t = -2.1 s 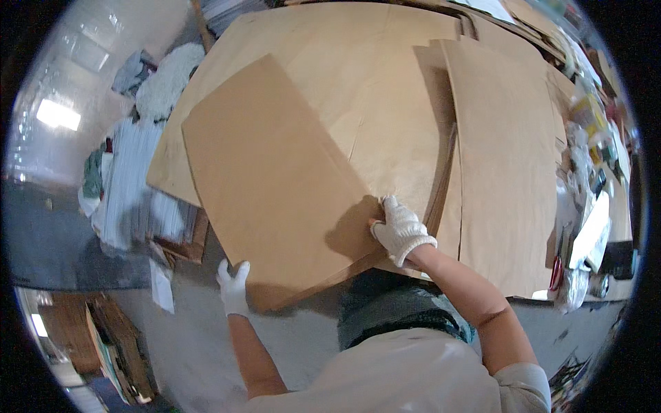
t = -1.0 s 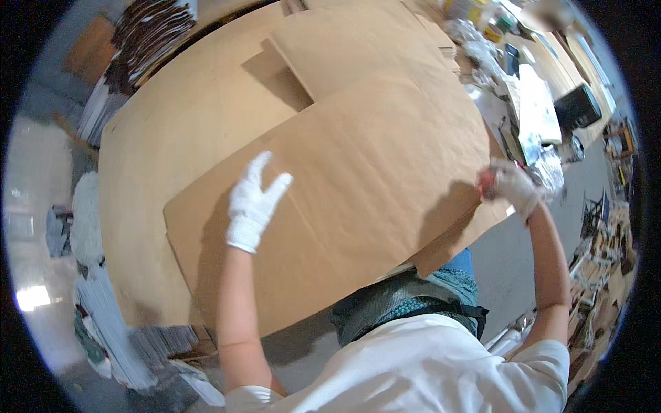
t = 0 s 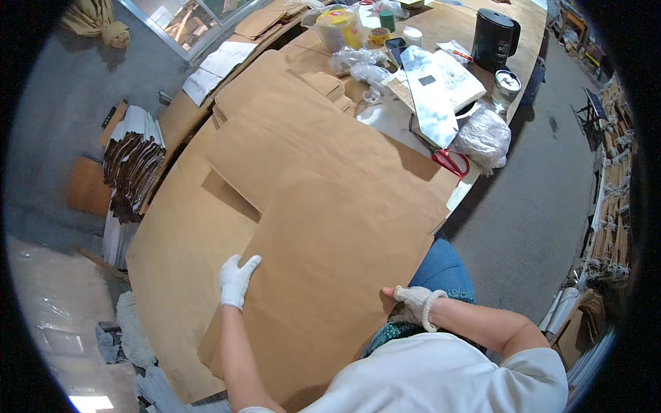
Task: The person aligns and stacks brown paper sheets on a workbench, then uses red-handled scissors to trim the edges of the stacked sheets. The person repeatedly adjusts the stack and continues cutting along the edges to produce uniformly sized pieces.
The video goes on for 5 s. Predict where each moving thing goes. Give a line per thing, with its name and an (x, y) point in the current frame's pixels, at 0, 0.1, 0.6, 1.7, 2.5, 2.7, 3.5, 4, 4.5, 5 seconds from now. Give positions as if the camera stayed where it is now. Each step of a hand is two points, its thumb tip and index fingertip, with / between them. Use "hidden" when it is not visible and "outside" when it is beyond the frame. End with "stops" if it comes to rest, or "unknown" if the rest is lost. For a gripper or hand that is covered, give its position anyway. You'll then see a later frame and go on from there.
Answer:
stack of brown paper sheets: (325, 279) (327, 286) (175, 232) (307, 184) (293, 198) (299, 190) (245, 135) (253, 217) (294, 228) (298, 220)
left hand: (255, 260)/(244, 261) (248, 270)/(234, 271) (92, 352)/(83, 335) (238, 190)/(245, 195) (216, 180)/(221, 185) (219, 167)/(221, 171) (157, 184)/(163, 174) (157, 253)/(164, 239) (371, 281)/(343, 252) (359, 257)/(327, 228)
right hand: (383, 287)/(383, 296) (384, 292)/(385, 299) (350, 155)/(332, 134) (356, 124)/(369, 120) (323, 80)/(324, 83) (309, 79)/(314, 89) (328, 57)/(321, 52) (290, 66)/(276, 85) (374, 216)/(367, 206) (454, 179)/(460, 169)

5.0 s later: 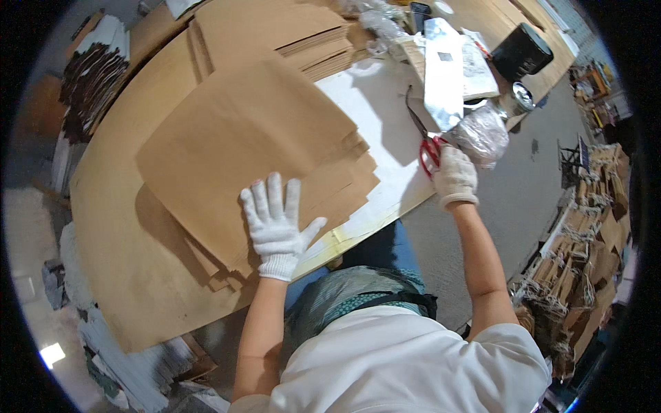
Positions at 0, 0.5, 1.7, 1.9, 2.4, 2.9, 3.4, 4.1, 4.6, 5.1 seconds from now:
stack of brown paper sheets: (258, 165) (243, 177) (256, 179) (251, 189) (254, 181) (252, 171) (254, 171) (253, 175) (255, 162) (249, 176)
red-handled scissors: (427, 139) (345, 204) (324, 227) (267, 280) (295, 259) (319, 214) (330, 216) (309, 247) (336, 219) (274, 271)
left hand: (319, 220)/(291, 181) (307, 153)/(301, 121) (269, 190)/(264, 171) (270, 186)/(267, 169) (219, 156)/(220, 143) (278, 189)/(265, 171) (268, 187)/(263, 171) (238, 167)/(239, 159) (266, 186)/(259, 170) (266, 187)/(261, 169)
right hand: (437, 163)/(446, 155) (343, 220)/(339, 211) (324, 218)/(323, 237) (268, 279)/(280, 283) (295, 243)/(301, 267) (336, 178)/(317, 228) (329, 208)/(331, 227) (317, 219)/(307, 256) (344, 194)/(340, 227) (276, 268)/(286, 276)

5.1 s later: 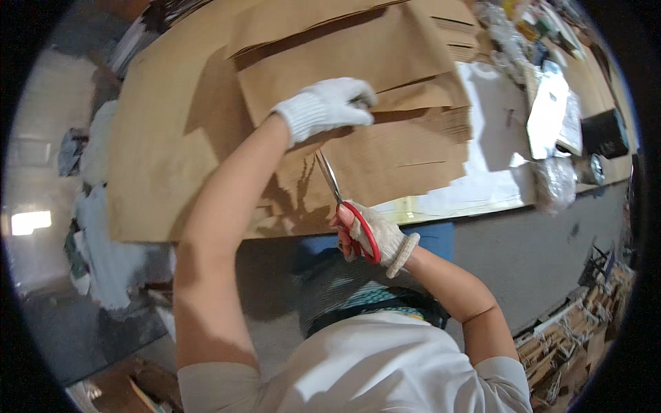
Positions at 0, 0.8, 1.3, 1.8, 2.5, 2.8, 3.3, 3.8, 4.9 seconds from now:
stack of brown paper sheets: (351, 103) (357, 96) (364, 94) (348, 103) (356, 97) (354, 89) (360, 90) (362, 89) (356, 91)
red-handled scissors: (343, 206) (422, 175) (429, 184) (351, 207) (415, 177) (415, 175) (420, 165) (448, 178) (421, 149)
left hand: (366, 121)/(364, 103) (355, 113)/(362, 103) (370, 123)/(363, 110) (372, 116)/(364, 113) (360, 108)/(356, 101) (363, 127)/(364, 108) (374, 133)/(365, 105) (369, 136)/(365, 114) (375, 131)/(363, 110)
right hand: (337, 207)/(337, 222) (447, 155)/(395, 192) (446, 168)/(415, 201) (346, 210)/(349, 225) (435, 162)/(390, 199) (441, 153)/(388, 196) (442, 142)/(400, 185) (456, 162)/(434, 197) (454, 132)/(396, 174)

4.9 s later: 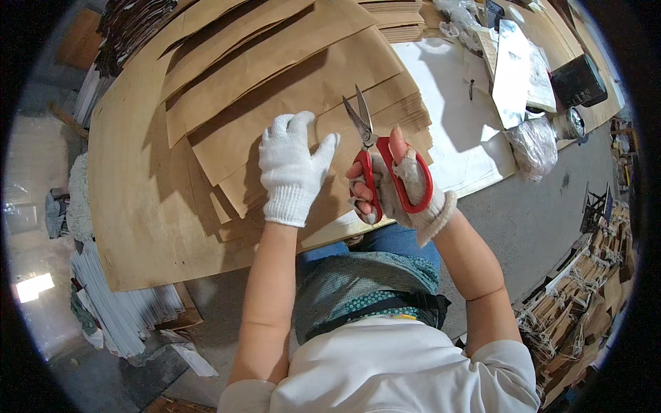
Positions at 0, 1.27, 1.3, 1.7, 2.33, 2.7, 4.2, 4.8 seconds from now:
red-handled scissors: (374, 153) (373, 175) (370, 168) (361, 162) (365, 189) (358, 176) (373, 171) (380, 171)
left hand: (327, 140)/(310, 121) (325, 153)/(314, 131) (323, 150)/(312, 128) (316, 146)/(307, 123) (318, 143)/(304, 125) (312, 138)/(305, 126) (323, 145)/(310, 124) (324, 147)/(309, 124)
right hand: (407, 128)/(353, 184) (404, 140)/(356, 202) (401, 136)/(353, 198) (390, 133)/(348, 196) (376, 165)/(356, 212) (369, 156)/(348, 205) (398, 139)/(358, 197) (391, 144)/(372, 195)

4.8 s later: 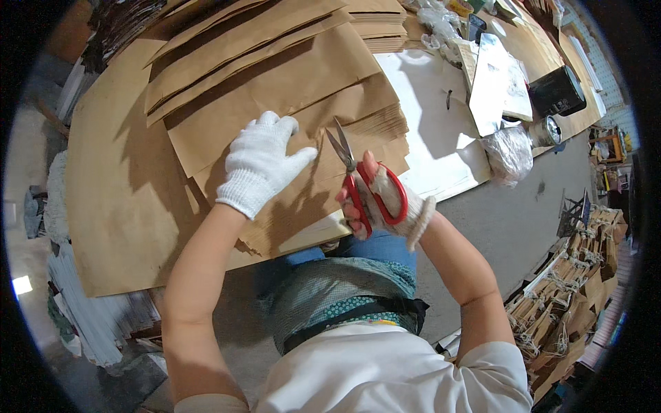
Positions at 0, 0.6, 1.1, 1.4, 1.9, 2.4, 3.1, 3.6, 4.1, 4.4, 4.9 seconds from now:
stack of brown paper sheets: (281, 114) (281, 112) (277, 116) (268, 129) (275, 123) (281, 120) (283, 113) (269, 130) (277, 119) (280, 118) (277, 125)
red-handled scissors: (356, 176) (395, 158) (376, 171) (267, 231) (347, 193) (378, 178) (395, 152) (260, 232) (345, 190) (352, 195) (309, 222)
left hand: (302, 152)/(287, 129) (279, 145)/(281, 129) (285, 146)/(284, 130) (290, 145)/(289, 128) (264, 120)/(269, 109) (291, 146)/(282, 132) (281, 144)/(280, 132) (288, 148)/(286, 131) (283, 145)/(283, 130) (289, 145)/(285, 131) (290, 144)/(286, 129)
right hand: (368, 149)/(348, 199) (398, 151)/(382, 183) (375, 163)/(365, 191) (258, 240)/(275, 248) (363, 170)/(326, 220) (389, 159)/(364, 201) (398, 143)/(389, 177) (250, 241)/(267, 254) (371, 163)/(325, 215) (365, 177)/(345, 220) (301, 222)/(308, 237)

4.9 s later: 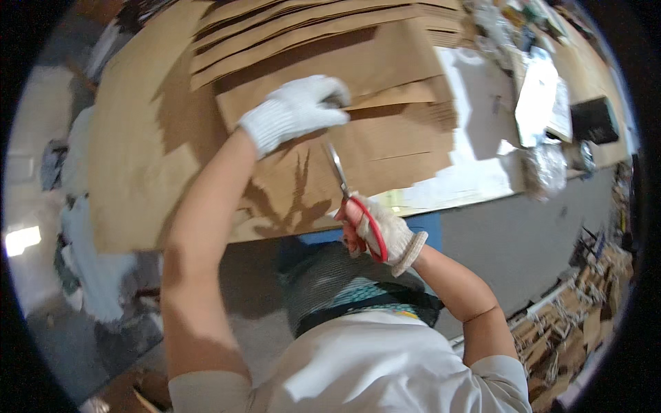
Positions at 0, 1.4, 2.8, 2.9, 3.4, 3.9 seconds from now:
red-handled scissors: (350, 200) (406, 183) (299, 208) (305, 210) (394, 165) (432, 156)
left hand: (342, 119)/(338, 103) (346, 124)/(337, 109) (344, 103)/(333, 103) (327, 76)/(316, 72) (348, 125)/(343, 106) (337, 123)/(337, 104)
right hand: (345, 199)/(345, 216) (422, 159)/(398, 198) (286, 212)/(300, 228) (296, 218)/(310, 232) (420, 141)/(371, 192) (430, 145)/(418, 174)

